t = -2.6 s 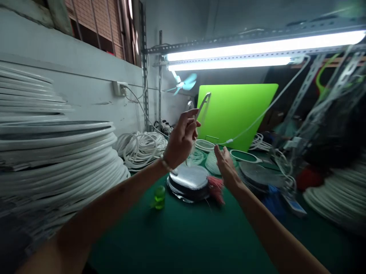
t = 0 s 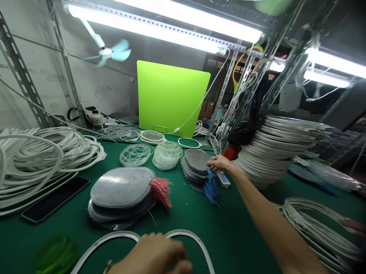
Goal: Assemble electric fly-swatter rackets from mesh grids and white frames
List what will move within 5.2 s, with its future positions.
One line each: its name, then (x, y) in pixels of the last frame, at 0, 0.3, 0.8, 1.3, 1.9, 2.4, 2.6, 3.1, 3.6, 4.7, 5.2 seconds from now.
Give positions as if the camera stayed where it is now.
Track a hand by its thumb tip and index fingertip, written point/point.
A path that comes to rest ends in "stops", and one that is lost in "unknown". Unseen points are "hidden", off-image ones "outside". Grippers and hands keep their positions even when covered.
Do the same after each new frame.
white oval racket frame: hidden (187, 238) (187, 238) (187, 238) (187, 238) (187, 238) (187, 238) outside outside stops
wire mesh grid with blue lead: (198, 159) (198, 159) (201, 159) (201, 158) (209, 158) (205, 200) (202, 238) outside outside stops
right hand: (206, 160)/(208, 162) (215, 167)/(217, 170) (211, 169)/(213, 171) (215, 158)/(214, 162) (222, 164)/(228, 169) (228, 234)/(219, 214) outside/(211, 256) outside outside outside outside

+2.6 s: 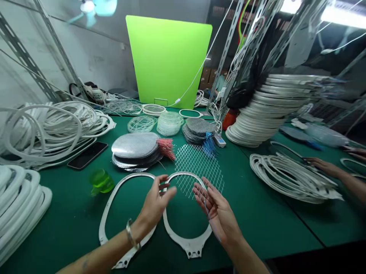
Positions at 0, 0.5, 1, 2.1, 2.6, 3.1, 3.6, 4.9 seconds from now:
white oval racket frame: (188, 209) (188, 201) stops
wire mesh grid with blue lead: (198, 171) (205, 193) (190, 197) stops
left hand: (177, 189)/(174, 179) (187, 241)/(182, 202) (160, 204)/(160, 191) (191, 208)/(187, 189) (188, 212)/(186, 191) (199, 258)/(207, 244) (203, 261)/(207, 256) (183, 224)/(185, 209)
right hand: (208, 186)/(204, 177) (215, 210)/(211, 201) (198, 206)/(197, 203) (194, 207)/(191, 210) (209, 217)/(207, 223) (190, 222)/(182, 199) (192, 228)/(182, 198) unknown

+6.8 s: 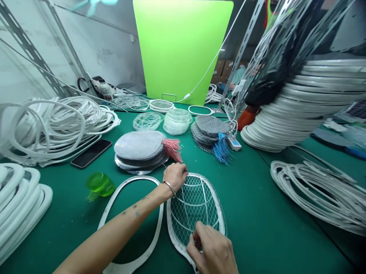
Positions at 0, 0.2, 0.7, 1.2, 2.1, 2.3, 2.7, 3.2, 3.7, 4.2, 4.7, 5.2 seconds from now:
white oval racket frame: (196, 215) (196, 215) (196, 215) (196, 215) (196, 215) (196, 215) (196, 215) (196, 215) (196, 215) (195, 214) (235, 214) (235, 214)
wire mesh grid with blue lead: (196, 213) (196, 213) (196, 213) (196, 213) (196, 213) (196, 213) (196, 213) (196, 213) (196, 213) (195, 212) (238, 220) (238, 220)
translucent ribbed plastic spacer: (197, 207) (197, 207) (196, 206) (196, 206) (201, 222) (200, 222) (203, 221) (202, 219) (201, 215) (198, 214) (244, 234) (244, 234)
left hand: (186, 173)/(186, 174) (186, 173)/(187, 174) (187, 173)/(188, 175) (187, 176)/(188, 180) (196, 247)/(198, 246) (190, 256)/(196, 257) (188, 257)/(197, 255) (188, 258)/(197, 255) outside/(204, 257) (177, 233)/(179, 198) (175, 225)/(177, 192) (217, 144)/(210, 142)
right hand: (196, 234)/(196, 243) (196, 233)/(196, 243) (195, 233)/(195, 243) (195, 235)/(195, 243) outside outside outside outside (203, 248)/(213, 247) (205, 249)/(210, 209) (266, 214)/(259, 194) (216, 130)/(218, 130)

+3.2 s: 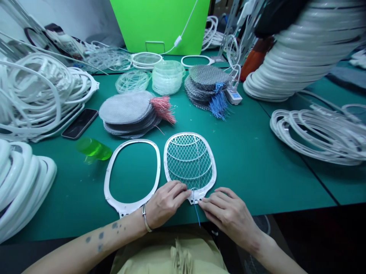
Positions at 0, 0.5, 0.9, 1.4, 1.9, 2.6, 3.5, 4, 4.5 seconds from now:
white oval racket frame: (190, 164) (190, 164) (189, 164) (229, 193) stops
white oval racket frame: (133, 174) (133, 174) (133, 174) (133, 174) (133, 174) (133, 174) (133, 174) (133, 174) (163, 180)
wire mesh grid with blue lead: (190, 162) (190, 162) (189, 163) (230, 164) stops
wire mesh grid with blue lead: hidden hidden hidden (208, 60) (205, 64) (199, 54) (204, 68) (200, 62) (175, 168)
translucent ribbed plastic spacer: (190, 162) (190, 161) (188, 161) (232, 187) stops
left hand: (184, 194)/(192, 192) (186, 205)/(197, 193) (173, 179)/(173, 153) (171, 174)/(169, 147) (211, 90)/(203, 92) (206, 65)/(201, 84) (179, 97)/(179, 116) (163, 90)/(165, 96) (154, 192)/(150, 161)
right hand: (205, 206)/(199, 204) (198, 188)/(206, 186) (199, 188)/(204, 159) (258, 156)/(253, 141) (212, 77)/(215, 78) (210, 44)/(206, 51) (227, 46)/(223, 55) (210, 86)/(206, 84) (189, 183)/(190, 171)

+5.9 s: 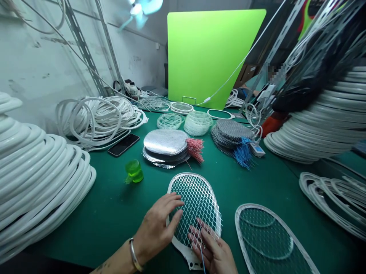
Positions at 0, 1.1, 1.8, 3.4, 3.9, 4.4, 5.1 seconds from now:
translucent ribbed plastic spacer: hidden hidden hidden (167, 120) (167, 120) (185, 119) (192, 208)
left hand: (182, 211)/(185, 200) (195, 237)/(198, 209) outside unknown
right hand: (200, 224)/(198, 221) (193, 242)/(186, 209) (196, 258)/(187, 208) (167, 123)/(169, 121) (164, 122)/(166, 120) (175, 130)/(174, 130) (191, 229)/(192, 235)

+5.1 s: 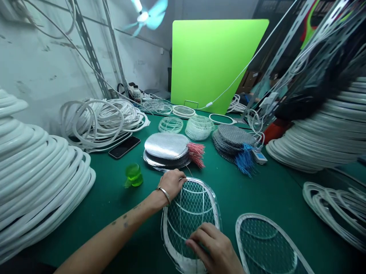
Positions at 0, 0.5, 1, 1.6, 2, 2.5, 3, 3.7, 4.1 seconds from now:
left hand: (186, 178)/(186, 178) (188, 175)/(187, 177) (188, 175)/(187, 178) (188, 177)/(188, 178) (187, 177)/(187, 178) (188, 177)/(187, 178) (186, 179)/(190, 179) (191, 257)/(191, 251) (179, 258)/(190, 262)
right hand: (190, 239)/(191, 245) (190, 236)/(191, 241) (190, 234)/(191, 239) (189, 237)/(192, 240) (191, 236)/(191, 240) (190, 237)/(193, 241) (191, 238)/(192, 241) outside outside

